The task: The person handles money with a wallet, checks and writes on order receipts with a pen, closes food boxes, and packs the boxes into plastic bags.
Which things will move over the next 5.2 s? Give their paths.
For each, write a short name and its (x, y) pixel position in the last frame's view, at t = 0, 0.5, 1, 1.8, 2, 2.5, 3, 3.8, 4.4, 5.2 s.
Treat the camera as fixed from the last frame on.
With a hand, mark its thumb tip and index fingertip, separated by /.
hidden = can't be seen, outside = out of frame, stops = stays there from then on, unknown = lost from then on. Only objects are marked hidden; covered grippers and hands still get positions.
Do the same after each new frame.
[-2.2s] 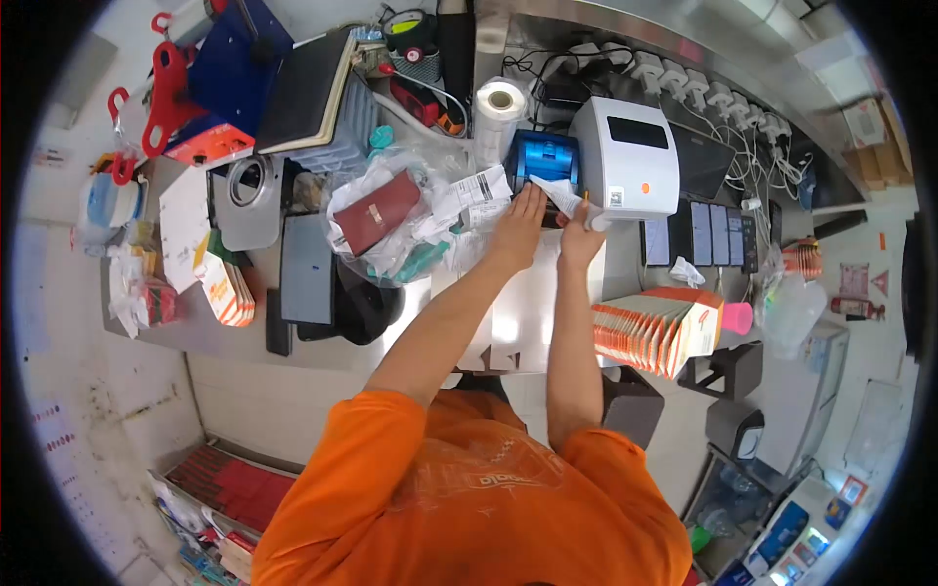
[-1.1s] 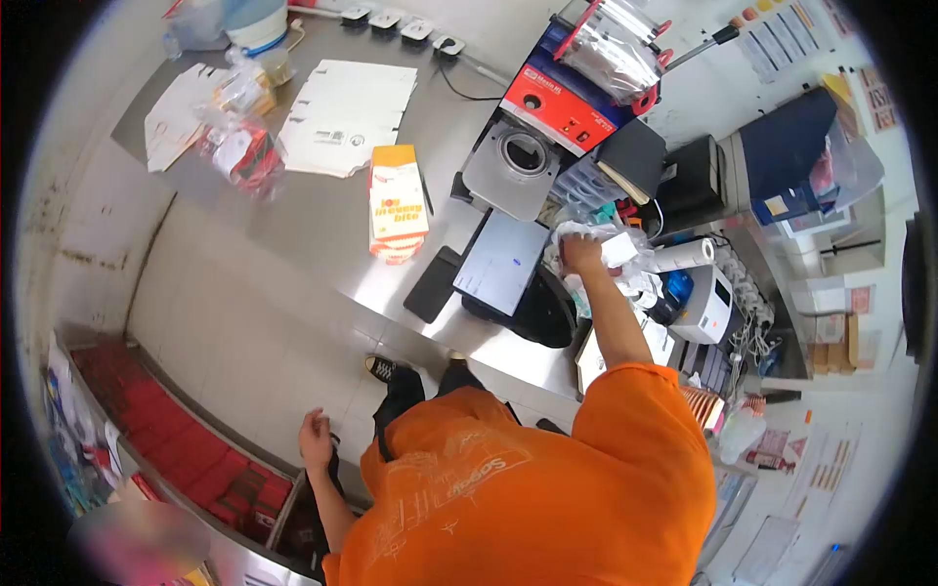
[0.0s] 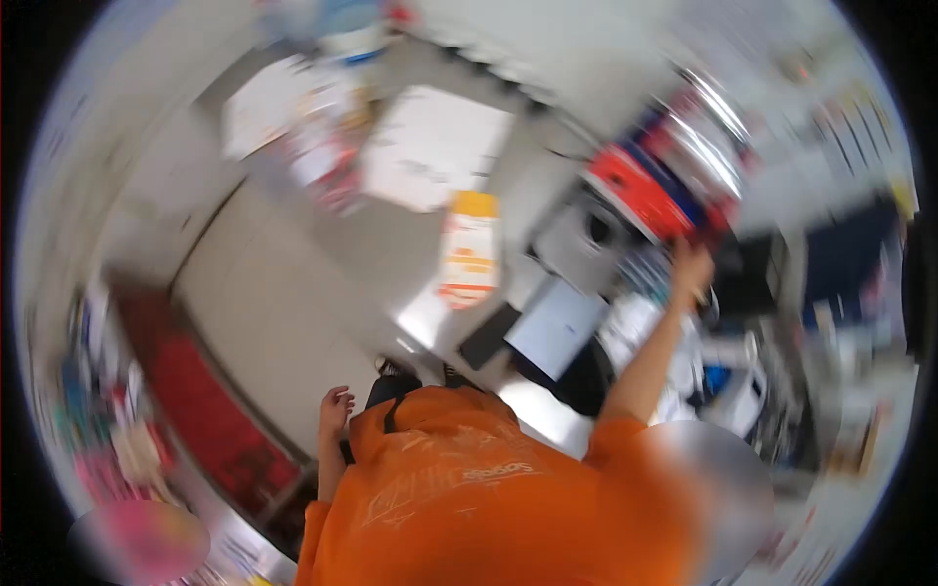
clear plastic bag: hidden (110, 356) (110, 356) (110, 356) (110, 356) (107, 365) (107, 352) (63, 377) (60, 370) (64, 382)
left hand: (345, 394)/(346, 387) (334, 454)/(340, 459) (237, 423)/(241, 423) (131, 396)/(129, 405) (132, 399)/(131, 410) (112, 391)/(110, 392) (116, 357)/(115, 369) (70, 376)/(75, 380) (76, 377)/(79, 381) (127, 398)/(134, 403)
right hand: (679, 234)/(687, 252) (231, 327)/(223, 311) (181, 352)/(183, 341) (126, 392)/(123, 391) (131, 398)/(129, 395) (102, 361)/(102, 360) (104, 341)/(105, 347) (73, 372)/(71, 375) (73, 365)/(75, 365) (92, 373)/(94, 377)

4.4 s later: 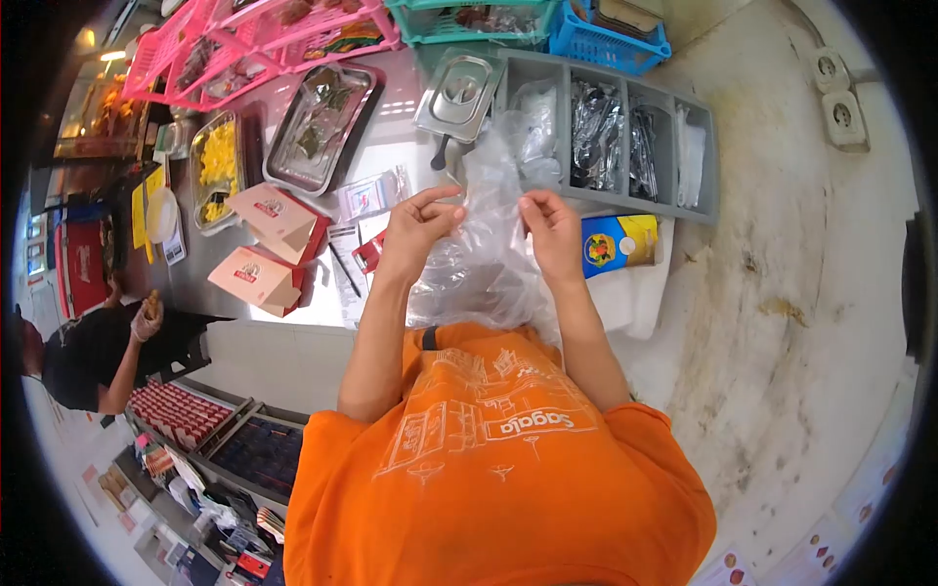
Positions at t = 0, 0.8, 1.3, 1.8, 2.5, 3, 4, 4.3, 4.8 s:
pink cardboard food box: (258, 278) (258, 278) (268, 280) (267, 300) (264, 308) (266, 306) (275, 298) (274, 302) (275, 294)
clear plastic bag: (490, 212) (329, 344) (222, 358) stops
red tape dispenser: (371, 252) (371, 252) (371, 252) (371, 252) (371, 252) (371, 252) (380, 247) (391, 240) (392, 229)
left hand: (460, 209)/(460, 192) (320, 332)/(318, 322) (248, 309)/(242, 292) (245, 312)/(244, 305) (254, 327)/(234, 291) (254, 327)/(247, 292) (280, 319)/(257, 286) stops
right hand: (521, 201)/(518, 202) (380, 325)/(384, 303) (276, 263)/(288, 264) (278, 305)/(278, 295) (274, 326)/(261, 290) (275, 327)/(253, 297) (366, 247)/(367, 249) (369, 252)/(374, 243) (287, 316)/(292, 316)

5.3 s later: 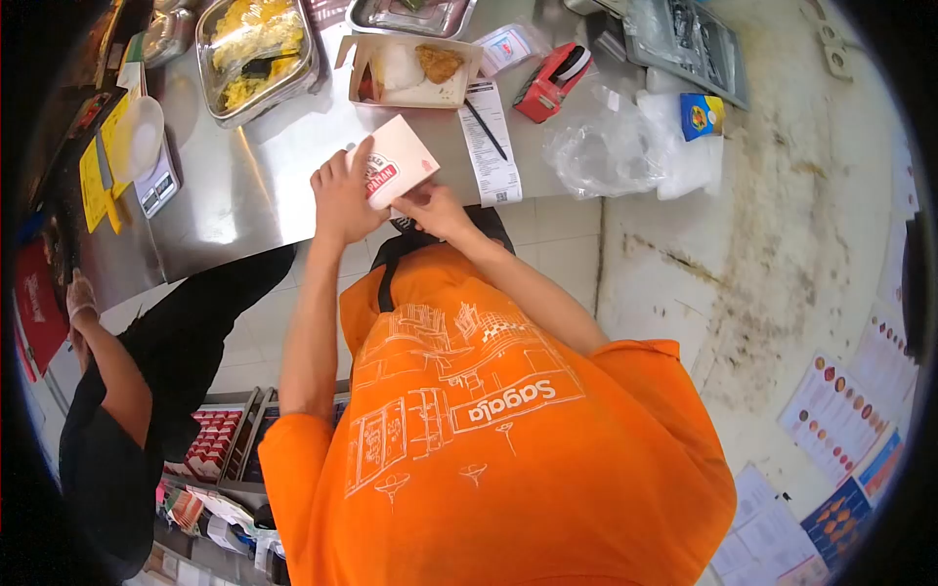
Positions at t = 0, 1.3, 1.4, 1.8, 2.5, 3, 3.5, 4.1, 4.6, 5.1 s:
pink cardboard food box: (390, 163) (623, 150) stops
pink cardboard food box: (412, 72) (405, 125) (402, 141) (402, 168) (399, 176) (399, 182) (401, 184) (419, 162) stops
left hand: (384, 204)/(367, 139) (361, 162)/(345, 146) (347, 167)/(318, 145) (361, 193)/(354, 177) (376, 205)/(348, 135) (362, 217)/(367, 162) (375, 227)/(377, 166) (421, 195)/(399, 136) (421, 196)/(397, 137) (413, 195)/(398, 134)
right hand: (395, 200)/(403, 197) (459, 88)/(473, 74) (453, 99)/(460, 92) (444, 158)/(447, 142) (420, 181)/(429, 129) (419, 200)/(388, 169) (427, 212)/(395, 198) (560, 90)/(547, 93) (489, 154)/(484, 164) (418, 199)/(423, 207)

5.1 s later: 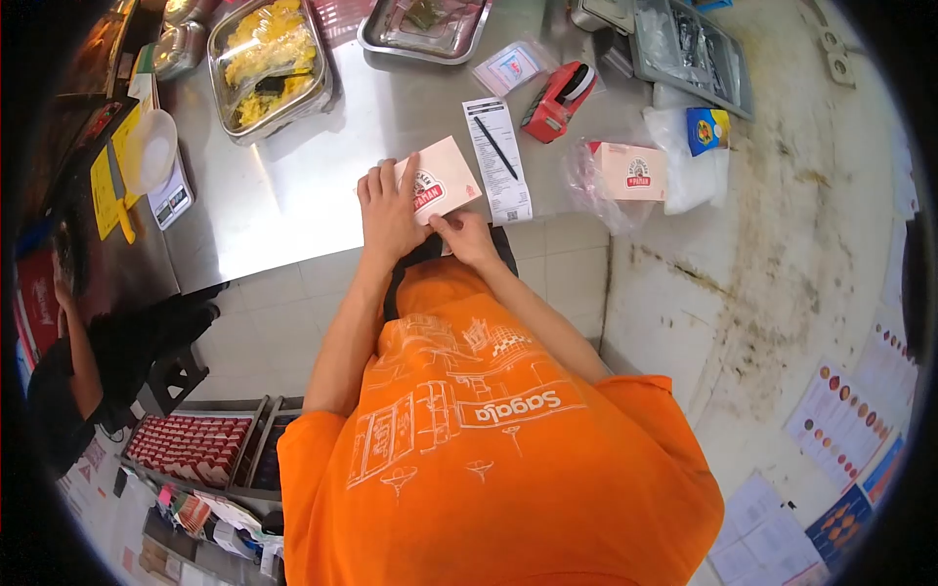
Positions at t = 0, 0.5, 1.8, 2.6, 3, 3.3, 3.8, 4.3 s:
pink cardboard food box: (434, 183) (527, 200) (648, 182) stops
clear plastic bag: (595, 193) (595, 193) (605, 145) (582, 187) stops
long white order receipt: (498, 161) (498, 161) (498, 161) (498, 161) (498, 161) (525, 147) (516, 151) (541, 147)
left hand: (427, 216)/(413, 157) (503, 250)/(500, 169) (598, 169)/(583, 166) (504, 163)/(477, 138) (477, 130)/(462, 106) (477, 128)/(463, 103) (477, 132)/(463, 107) (471, 174)/(449, 156)
right hand: (431, 219)/(436, 226) (551, 215)/(557, 194) (667, 163)/(665, 162) (555, 107)/(544, 114) (545, 134)/(539, 134) (523, 153)/(533, 143) (509, 189)/(529, 156) (506, 184)/(525, 146)

